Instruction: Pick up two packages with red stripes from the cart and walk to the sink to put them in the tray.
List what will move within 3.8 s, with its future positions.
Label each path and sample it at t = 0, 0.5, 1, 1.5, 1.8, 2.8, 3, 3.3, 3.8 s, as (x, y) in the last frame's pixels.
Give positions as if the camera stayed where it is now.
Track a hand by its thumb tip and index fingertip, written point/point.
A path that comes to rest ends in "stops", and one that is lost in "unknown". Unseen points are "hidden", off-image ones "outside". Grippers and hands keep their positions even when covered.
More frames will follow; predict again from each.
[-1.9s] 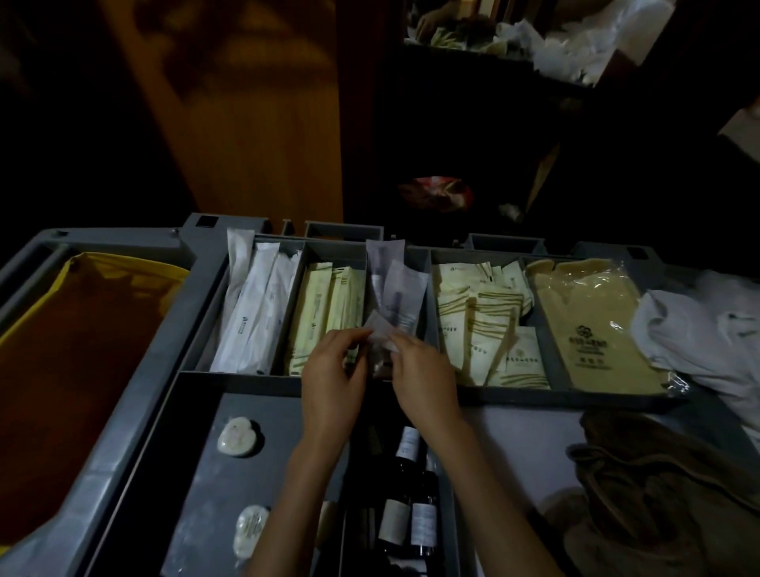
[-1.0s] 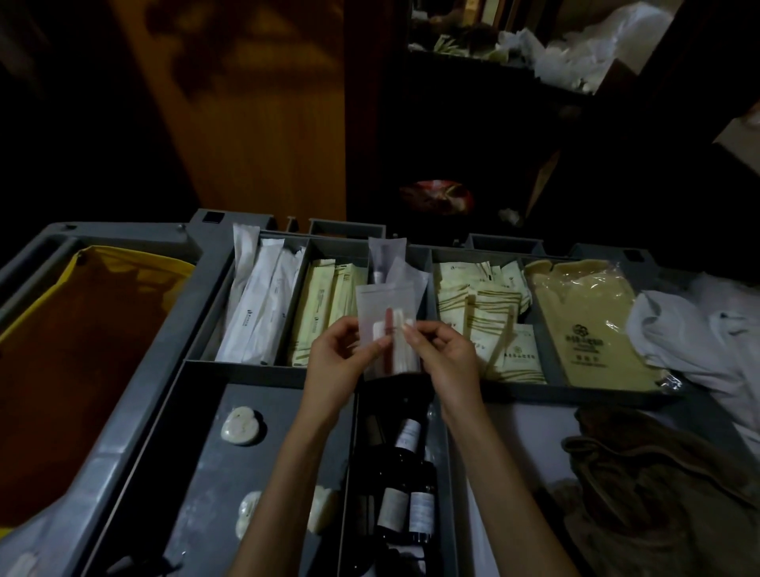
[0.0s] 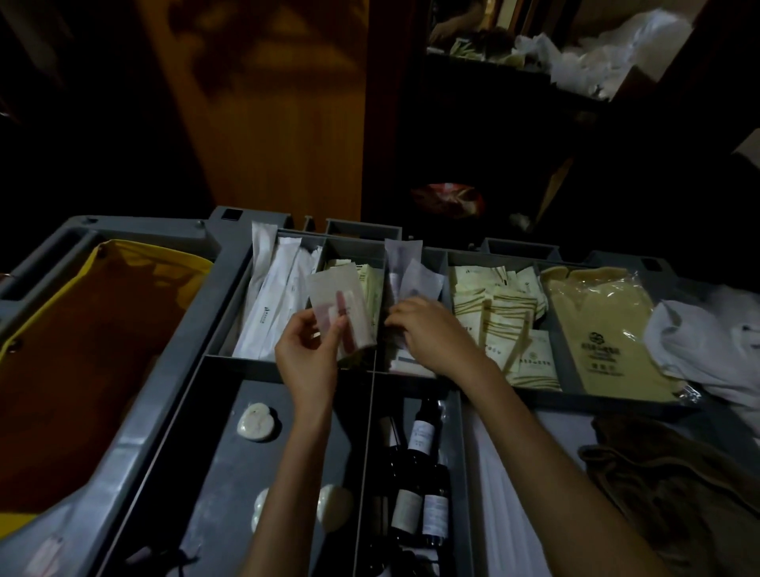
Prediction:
translucent package with red stripe: (341, 309) (349, 311) (351, 313) (355, 314) (355, 314) (386, 326) (392, 322) (405, 339) (452, 352)
translucent package with red stripe: hidden hidden hidden hidden hidden (410, 339) (420, 344) (436, 357) (479, 361)
left hand: (341, 318)/(332, 311) (349, 322)/(340, 314) (351, 321)/(343, 315) (355, 322)/(348, 315) (354, 321)/(347, 315) (372, 317)/(383, 328) (404, 337)/(399, 331) (424, 357)/(410, 343) (448, 363)/(450, 349)
right hand: (402, 329)/(382, 317) (403, 325)/(392, 309) (403, 333)/(394, 286) (434, 349)/(422, 328) (414, 312)/(418, 323) (435, 358)/(430, 357) (436, 364)/(435, 363) (468, 364)/(470, 350) (493, 365)/(516, 339)

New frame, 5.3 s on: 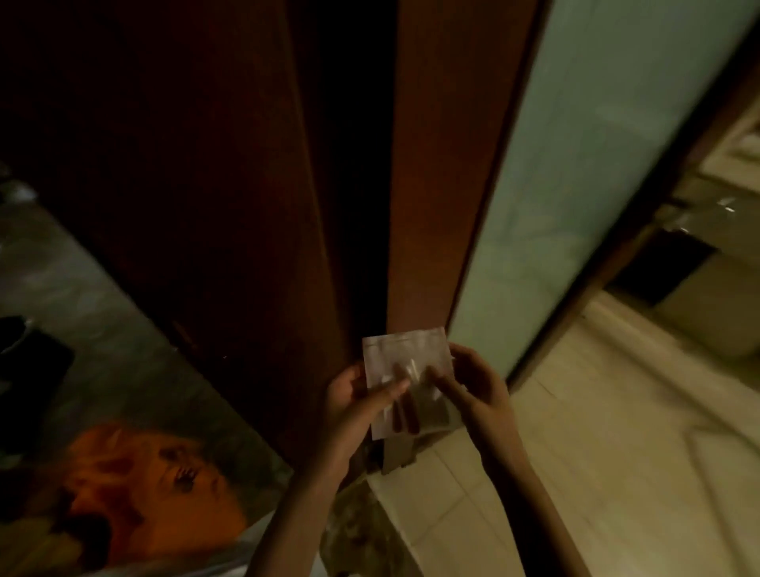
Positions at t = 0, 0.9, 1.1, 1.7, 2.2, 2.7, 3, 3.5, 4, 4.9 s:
translucent package with red stripe: (389, 387) (570, 350) (655, 332) outside outside outside outside outside outside (746, 138)
translucent package with red stripe: (423, 381) (620, 385) (699, 364) outside outside outside outside outside outside (743, 138)
left hand: (408, 382)/(393, 366) (571, 358)/(569, 336) (661, 337)/(668, 333) outside outside outside outside outside outside (745, 141)/(746, 139)
right hand: (430, 369)/(429, 346) (635, 362)/(619, 366) (712, 337)/(691, 344) outside outside outside outside outside outside (745, 138)/(743, 137)

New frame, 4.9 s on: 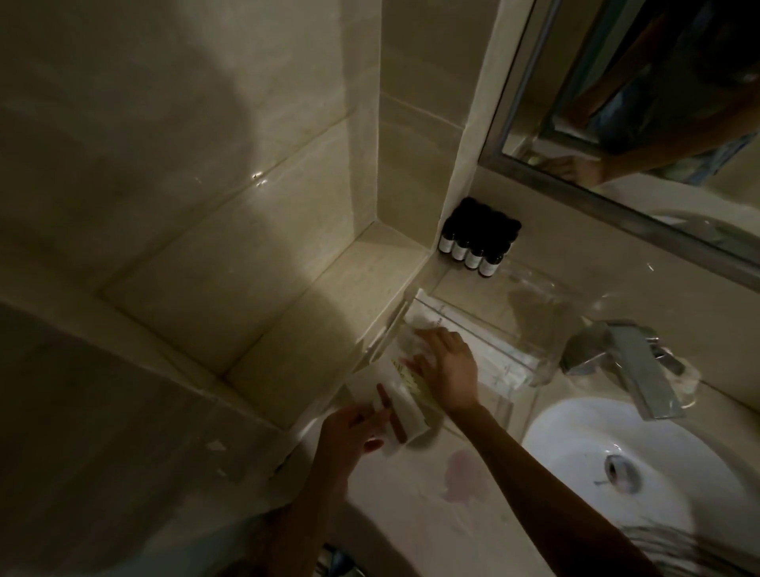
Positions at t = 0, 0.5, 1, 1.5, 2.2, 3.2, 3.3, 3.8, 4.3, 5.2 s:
translucent package with red stripe: (386, 404) (377, 411) (380, 411) (392, 417) (408, 416) (417, 366) (421, 360) (434, 346) stops
translucent package with red stripe: (412, 349) (405, 348) (411, 354) (410, 354) (424, 364) hidden hidden hidden hidden hidden
left hand: (385, 416)/(382, 414) (378, 418)/(374, 418) (380, 421)/(375, 419) (393, 423)/(388, 418) (408, 423)/(404, 419) (414, 371)/(418, 373) (414, 366)/(416, 364) (438, 317)/(444, 317) (426, 332)/(435, 333) (423, 356)/(435, 348)
right hand: (412, 355)/(416, 336) (409, 369)/(402, 355) (432, 352)/(425, 342) (425, 376)/(409, 357) (446, 383)/(439, 374) (435, 370)/(431, 361) (437, 371)/(437, 367) (450, 357)/(451, 364) (438, 365)/(441, 376) (442, 371)/(444, 368)

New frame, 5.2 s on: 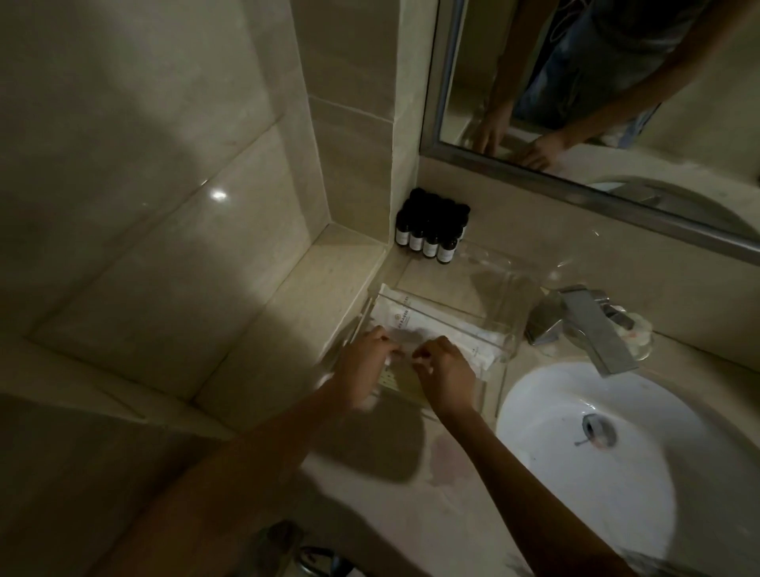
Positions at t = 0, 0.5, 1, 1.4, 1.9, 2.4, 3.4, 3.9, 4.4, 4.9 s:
translucent package with red stripe: (406, 343) (397, 346) (384, 360) (384, 360) hidden hidden hidden hidden hidden hidden
left hand: (393, 350)/(405, 340) (389, 365)/(400, 356) (325, 474)/(325, 475) outside unknown
right hand: (414, 362)/(415, 358) (414, 368)/(408, 355) (378, 427)/(372, 420) outside unknown

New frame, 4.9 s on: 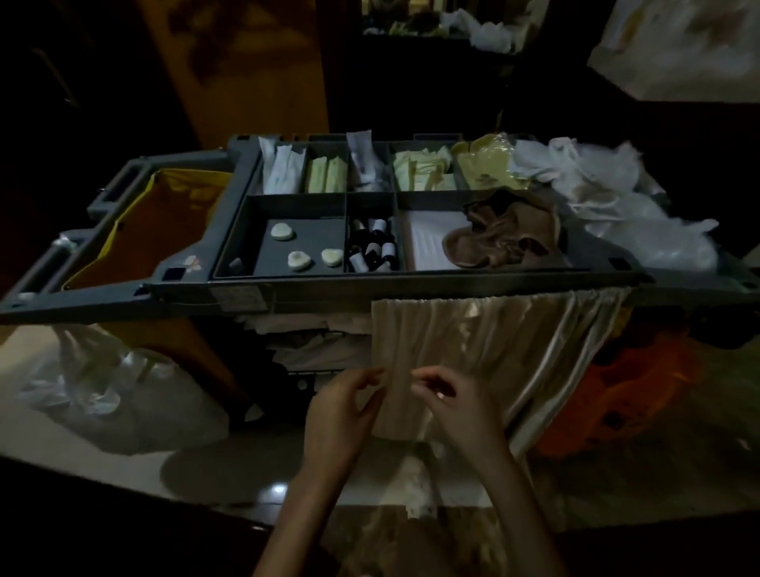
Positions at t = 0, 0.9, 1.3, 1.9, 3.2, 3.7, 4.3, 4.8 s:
translucent package with red stripe: hidden hidden hidden hidden (365, 166) (380, 136) (350, 170) (348, 172)
long frosted razor kit packet: (362, 158) (362, 158) (362, 158) (364, 155) (356, 175) (354, 168) hidden hidden
left hand: (382, 393)/(387, 371) (384, 204)/(383, 194) (357, 176)/(361, 166) (357, 185)/(363, 172) (362, 185)/(367, 171) (366, 165)/(364, 160) (345, 175)/(341, 178) (343, 177)/(340, 175)
right hand: (413, 387)/(409, 373) (392, 214)/(389, 208) (388, 178)/(385, 176) (370, 158)/(368, 151) (363, 159)/(365, 155) (382, 136)/(390, 135) (354, 159)/(351, 151) (363, 181)/(364, 174)

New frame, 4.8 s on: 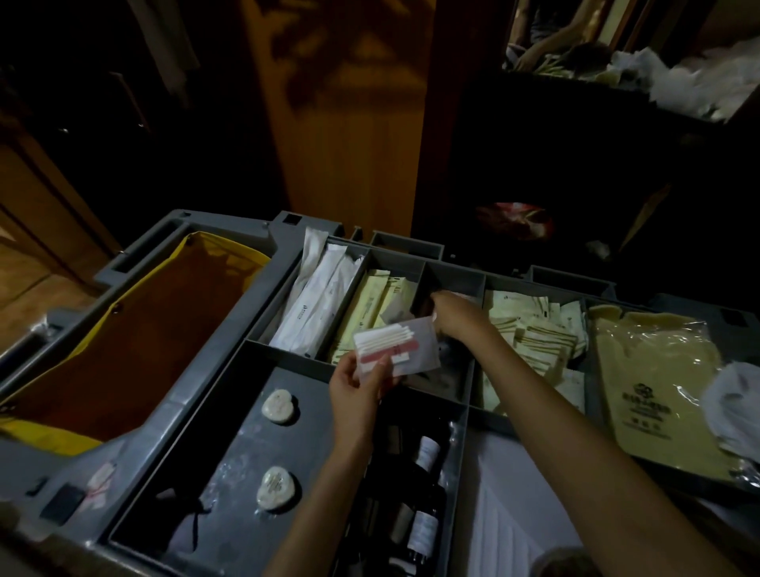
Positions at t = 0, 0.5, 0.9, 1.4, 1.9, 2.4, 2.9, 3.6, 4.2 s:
translucent package with red stripe: (395, 349) (392, 358) (391, 402) (399, 431) (400, 429) (412, 439) (436, 449) outside hidden
translucent package with red stripe: hidden (438, 312) (463, 392) (452, 450) (436, 446) (499, 479) (505, 494) outside hidden
left hand: (385, 357)/(382, 349) (376, 359)/(376, 351) (378, 403)/(379, 396) (382, 430)/(383, 423) (380, 431)/(382, 425) (402, 448)/(392, 446) (434, 466)/(420, 461) outside unknown
right hand: (428, 326)/(432, 309) (446, 308)/(437, 308) (482, 391)/(478, 372) (445, 465)/(449, 419) (454, 453)/(450, 437) (508, 516)/(510, 500) (497, 516)/(528, 506) outside unknown

